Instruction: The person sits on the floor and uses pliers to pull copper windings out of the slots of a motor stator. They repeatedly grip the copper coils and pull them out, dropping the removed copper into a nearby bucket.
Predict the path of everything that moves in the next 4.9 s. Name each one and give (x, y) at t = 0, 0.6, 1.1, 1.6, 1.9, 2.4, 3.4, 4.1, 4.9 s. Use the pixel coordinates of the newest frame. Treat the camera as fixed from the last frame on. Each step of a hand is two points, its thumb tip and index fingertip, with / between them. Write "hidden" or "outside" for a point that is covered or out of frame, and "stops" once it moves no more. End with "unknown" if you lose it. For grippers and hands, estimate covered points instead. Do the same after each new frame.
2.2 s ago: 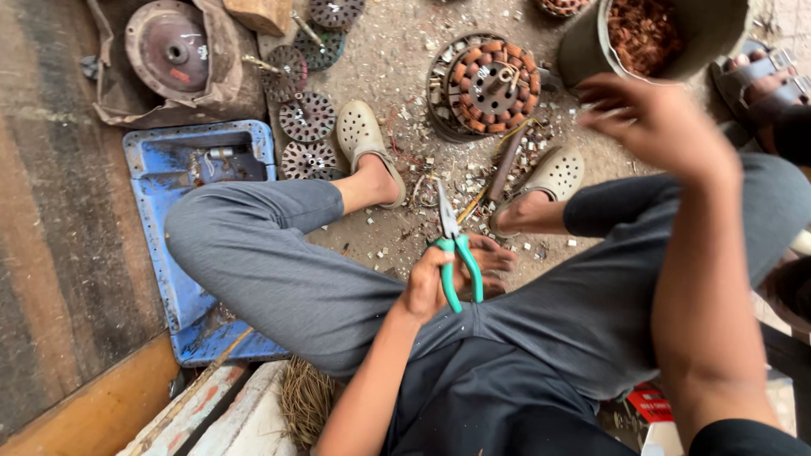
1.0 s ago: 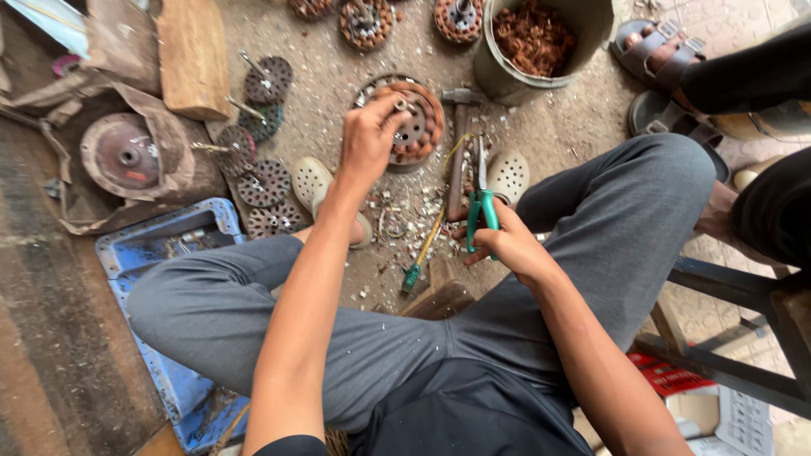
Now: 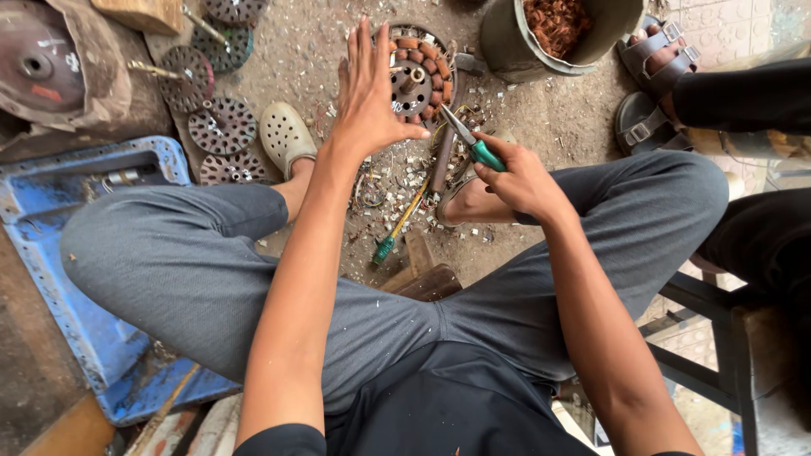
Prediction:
green-handled needle-nose pliers: (478, 148) (470, 144) (467, 127) (466, 124) (459, 119) (466, 152) (481, 118) (474, 150) (575, 70)
right hand: (476, 168)/(471, 132) (467, 153)/(466, 128) (469, 137)/(467, 118) (473, 138)/(473, 110) (454, 128)/(459, 108) (452, 156)/(450, 183) (492, 137)/(497, 106) (472, 161)/(468, 175) (555, 97)/(552, 90)

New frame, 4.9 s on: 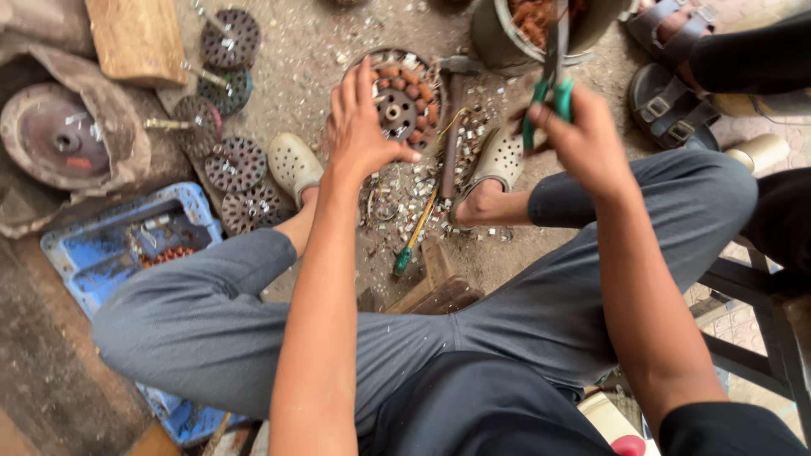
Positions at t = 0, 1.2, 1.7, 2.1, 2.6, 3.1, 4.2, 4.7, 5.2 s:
green-handled needle-nose pliers: (553, 82) (471, 151) (473, 182) (617, 37) (485, 138) (478, 130) (496, 154) (479, 112) (461, 71)
motor stator with copper windings and shaft: (397, 108) (395, 105) (394, 101) (399, 105) (399, 97) (400, 105) (388, 106) (318, 98) (329, 99)
left hand: (417, 163)/(364, 58) (414, 159)/(361, 56) (413, 157)/(360, 55) (417, 158)/(364, 57) (417, 155)/(364, 52) (419, 158)/(367, 55) (414, 158)/(353, 64) (343, 140)/(272, 54) (371, 124)/(306, 69)
right hand: (536, 112)/(532, 104) (481, 175)/(466, 125) (463, 199)/(449, 161) (589, 65)/(599, 37) (494, 165)/(483, 115) (500, 146)/(467, 108) (491, 174)/(491, 144) unknown

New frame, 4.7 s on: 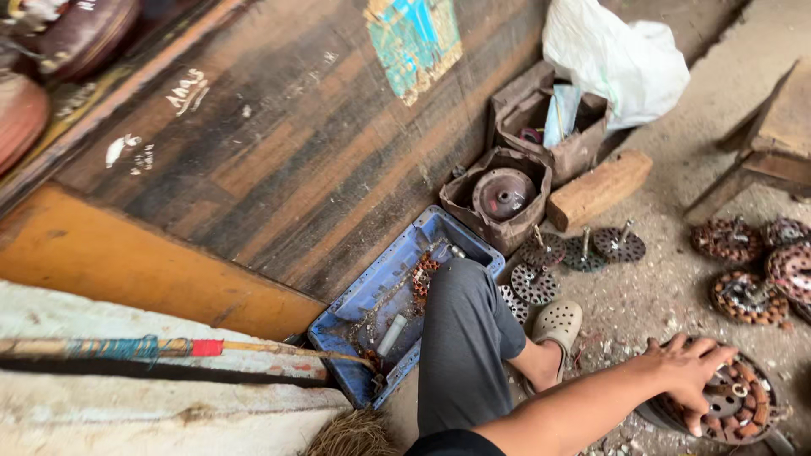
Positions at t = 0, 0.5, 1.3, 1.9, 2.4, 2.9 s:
motor stator with copper windings and shaft: (725, 396) (741, 407) outside outside stops
left hand: (698, 431)/(735, 348) outside/(751, 380) outside/(805, 407) outside/(810, 408) outside outside/(807, 419)

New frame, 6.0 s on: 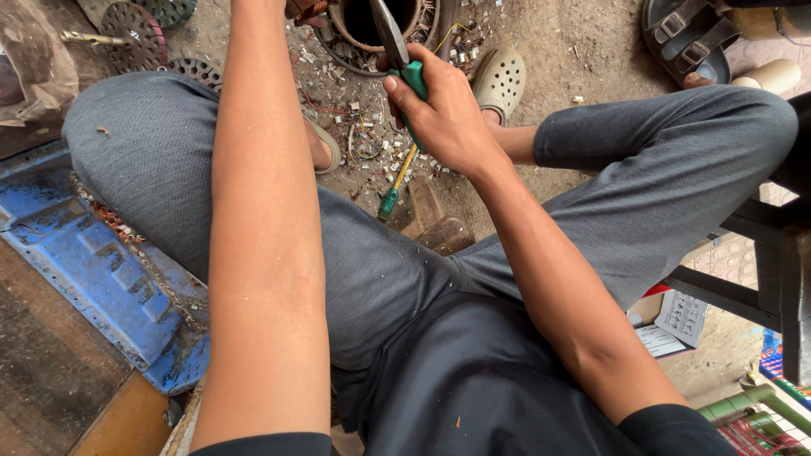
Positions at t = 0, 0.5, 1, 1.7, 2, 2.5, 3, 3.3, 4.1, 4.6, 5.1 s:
green-handled needle-nose pliers: (407, 70) (419, 97) outside outside outside outside (544, 134) (517, 142) (415, 89) (411, 80) (421, 98)
motor stator with copper windings and shaft: hidden hidden (345, 1) outside outside (345, 1) (376, 27) (364, 3) (359, 2) outside (367, 10)
clump of copper wire: hidden (374, 2) hidden hidden hidden outside hidden hidden hidden hidden hidden
right hand: (385, 81)/(386, 68) (402, 107)/(405, 98) outside outside outside outside (534, 151)/(532, 138) (506, 161)/(504, 130) (429, 140)/(428, 65) (428, 140)/(409, 60) (432, 125)/(406, 64)

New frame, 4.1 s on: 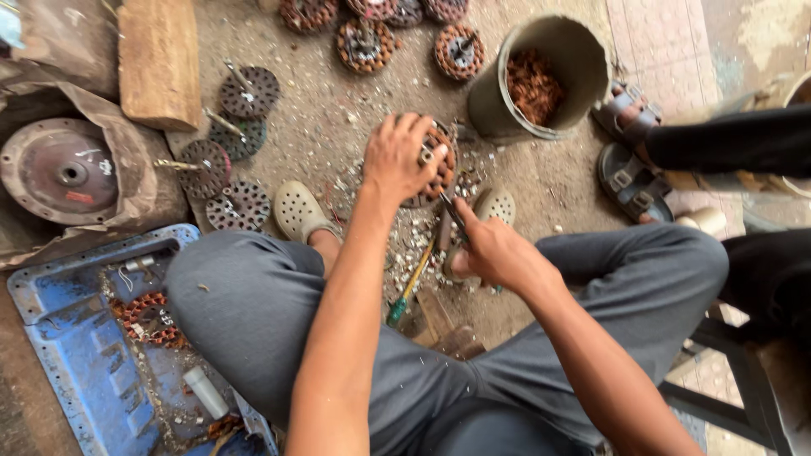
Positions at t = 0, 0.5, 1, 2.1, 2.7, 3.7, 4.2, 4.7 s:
green-handled needle-nose pliers: (457, 220) (453, 214) (457, 227) (474, 220) (489, 199) (491, 194) (501, 203) (588, 117)
clump of copper wire: hidden hidden hidden hidden (447, 175) (450, 179) (499, 160) (576, 80)
left hand: (443, 151)/(426, 120) (441, 153)/(426, 121) (441, 155)/(426, 124) (441, 143)/(429, 123) (430, 137)/(424, 117) (425, 142)/(424, 118) stops
right hand: (468, 258)/(466, 205) (463, 258)/(453, 201) (462, 247)/(449, 203) (467, 235)/(484, 219) (487, 208)/(494, 214) (498, 218)/(506, 181) (507, 206)/(495, 213) (575, 167)/(591, 118)

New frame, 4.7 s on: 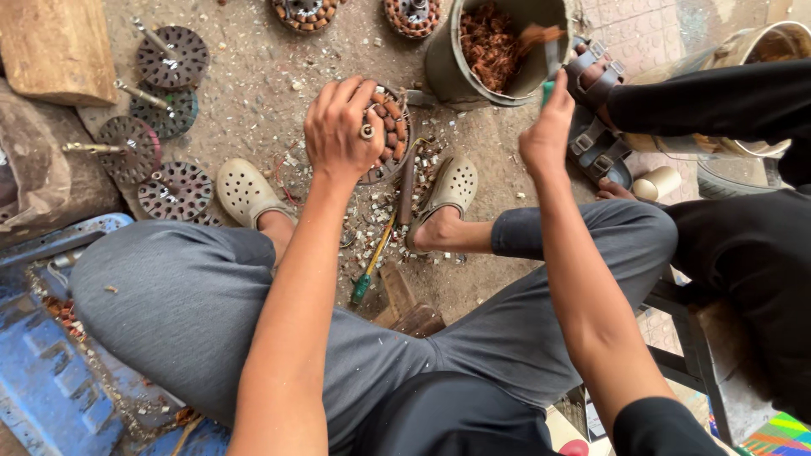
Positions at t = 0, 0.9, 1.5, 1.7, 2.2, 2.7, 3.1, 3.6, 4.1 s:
green-handled needle-nose pliers: (551, 79) (472, 220) (445, 225) (445, 221) (441, 221) (437, 213) (432, 215) stops
left hand: (370, 114)/(368, 84) (390, 108)/(396, 88) (394, 130)/(400, 102) (395, 131)/(399, 104) (392, 129)/(395, 99) stops
right hand: (538, 134)/(554, 80) (482, 270)/(465, 217) (451, 261)/(443, 211) (452, 247)/(441, 202) (450, 237)/(437, 199) (457, 242)/(436, 196) (446, 236)/(425, 201) (443, 236)/(431, 211) (418, 224)/(416, 232)

